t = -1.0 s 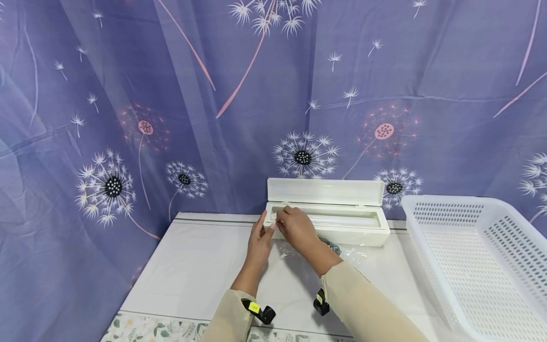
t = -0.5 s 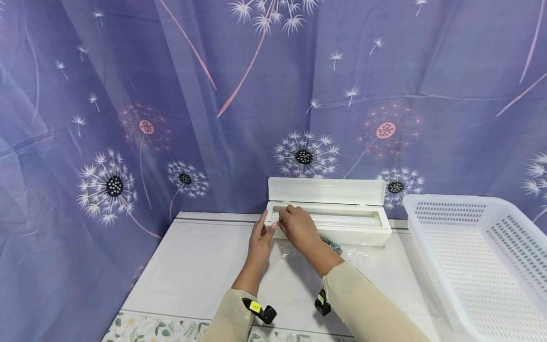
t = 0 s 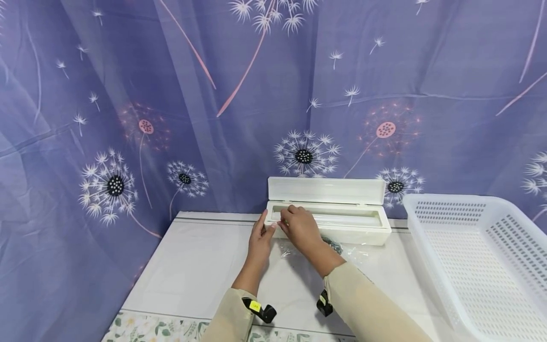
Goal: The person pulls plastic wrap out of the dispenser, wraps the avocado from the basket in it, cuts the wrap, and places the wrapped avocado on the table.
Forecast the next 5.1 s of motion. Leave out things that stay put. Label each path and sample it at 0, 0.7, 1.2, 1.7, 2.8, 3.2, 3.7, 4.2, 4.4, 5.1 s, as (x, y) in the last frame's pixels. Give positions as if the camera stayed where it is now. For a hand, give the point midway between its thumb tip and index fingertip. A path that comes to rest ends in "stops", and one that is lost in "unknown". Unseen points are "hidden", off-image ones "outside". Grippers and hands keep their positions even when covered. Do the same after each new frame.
green slide cutter: (280, 223) (284, 222) (286, 222) (287, 222) (291, 223) (292, 223) (293, 223) (296, 223) stops
right hand: (284, 222) (287, 222) (288, 222) (289, 222) (293, 223) (295, 223) (296, 224) (299, 224) stops

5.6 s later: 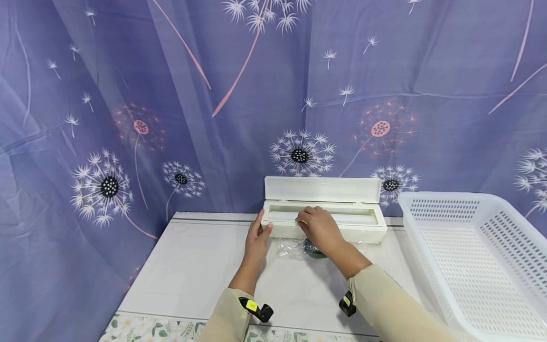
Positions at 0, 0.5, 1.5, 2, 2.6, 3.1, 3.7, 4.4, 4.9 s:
green slide cutter: (298, 222) (299, 222) (302, 223) (305, 223) (308, 223) (309, 223) (311, 223) (316, 224) (318, 224)
right hand: (301, 223) (302, 223) (304, 223) (306, 223) (308, 223) (310, 223) (312, 223) (316, 222) (318, 224)

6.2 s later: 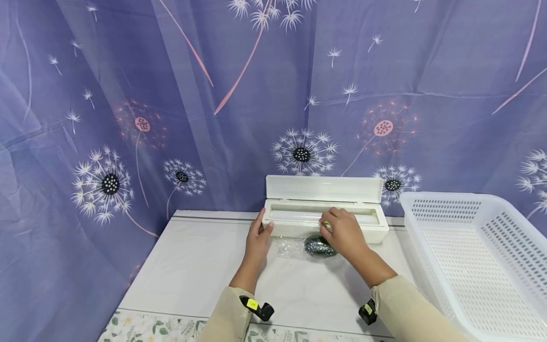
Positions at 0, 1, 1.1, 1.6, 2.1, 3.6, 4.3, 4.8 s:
green slide cutter: (326, 223) (329, 224) (329, 225) (332, 224) (335, 225) (343, 225) (347, 225) (349, 226)
right hand: (324, 224) (326, 224) (327, 224) (330, 224) (333, 224) (342, 225) (346, 225) (348, 225)

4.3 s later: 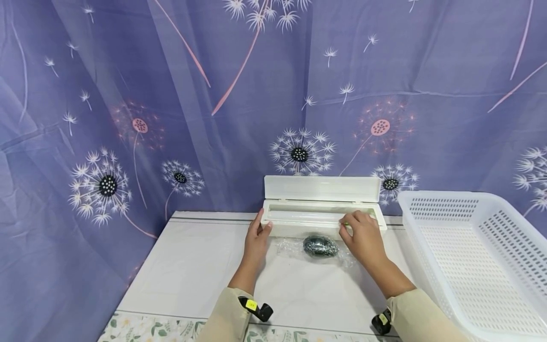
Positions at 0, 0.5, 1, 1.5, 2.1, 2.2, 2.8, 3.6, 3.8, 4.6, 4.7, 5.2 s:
green slide cutter: (345, 224) (347, 225) (351, 225) (352, 225) (354, 225) (354, 226) (359, 225) (367, 226) (370, 226) (375, 225) stops
right hand: (344, 225) (346, 225) (350, 225) (351, 225) (353, 225) (354, 225) (358, 226) (368, 226) (370, 226) (374, 226) stops

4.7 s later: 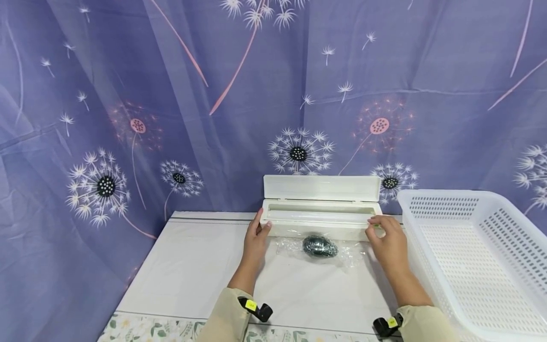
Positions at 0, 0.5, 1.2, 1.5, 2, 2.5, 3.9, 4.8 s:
dark green avocado: (320, 246) (320, 246) (320, 246) (320, 246) (319, 250) (318, 248) (316, 252) (317, 258)
left hand: (268, 216) (269, 216) (268, 216) (268, 215) (268, 215) (265, 214) (316, 251) (321, 257)
right hand: (374, 225) (376, 224) (377, 223) (359, 222) (320, 250) stops

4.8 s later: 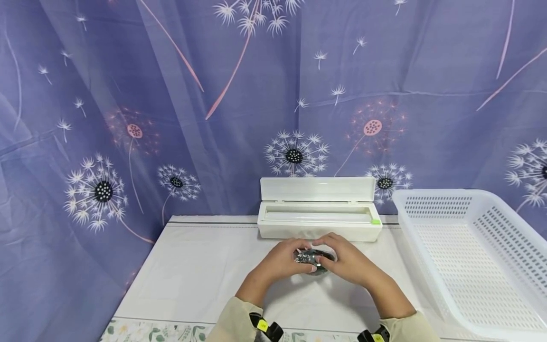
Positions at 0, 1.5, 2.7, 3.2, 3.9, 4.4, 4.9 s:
dark green avocado: (314, 258) (310, 260) (308, 255) (307, 251) (310, 249) (312, 248) (316, 247)
clear plastic wrap sheet: (311, 258) (305, 264) (311, 256) (307, 252) (308, 251) (311, 249) (316, 247)
left hand: (318, 258) (310, 251) (307, 257) (311, 250) (316, 245) (320, 244) (324, 244)
right hand: (318, 252) (314, 258) (317, 255) (320, 240) (318, 234) (318, 233) (325, 232)

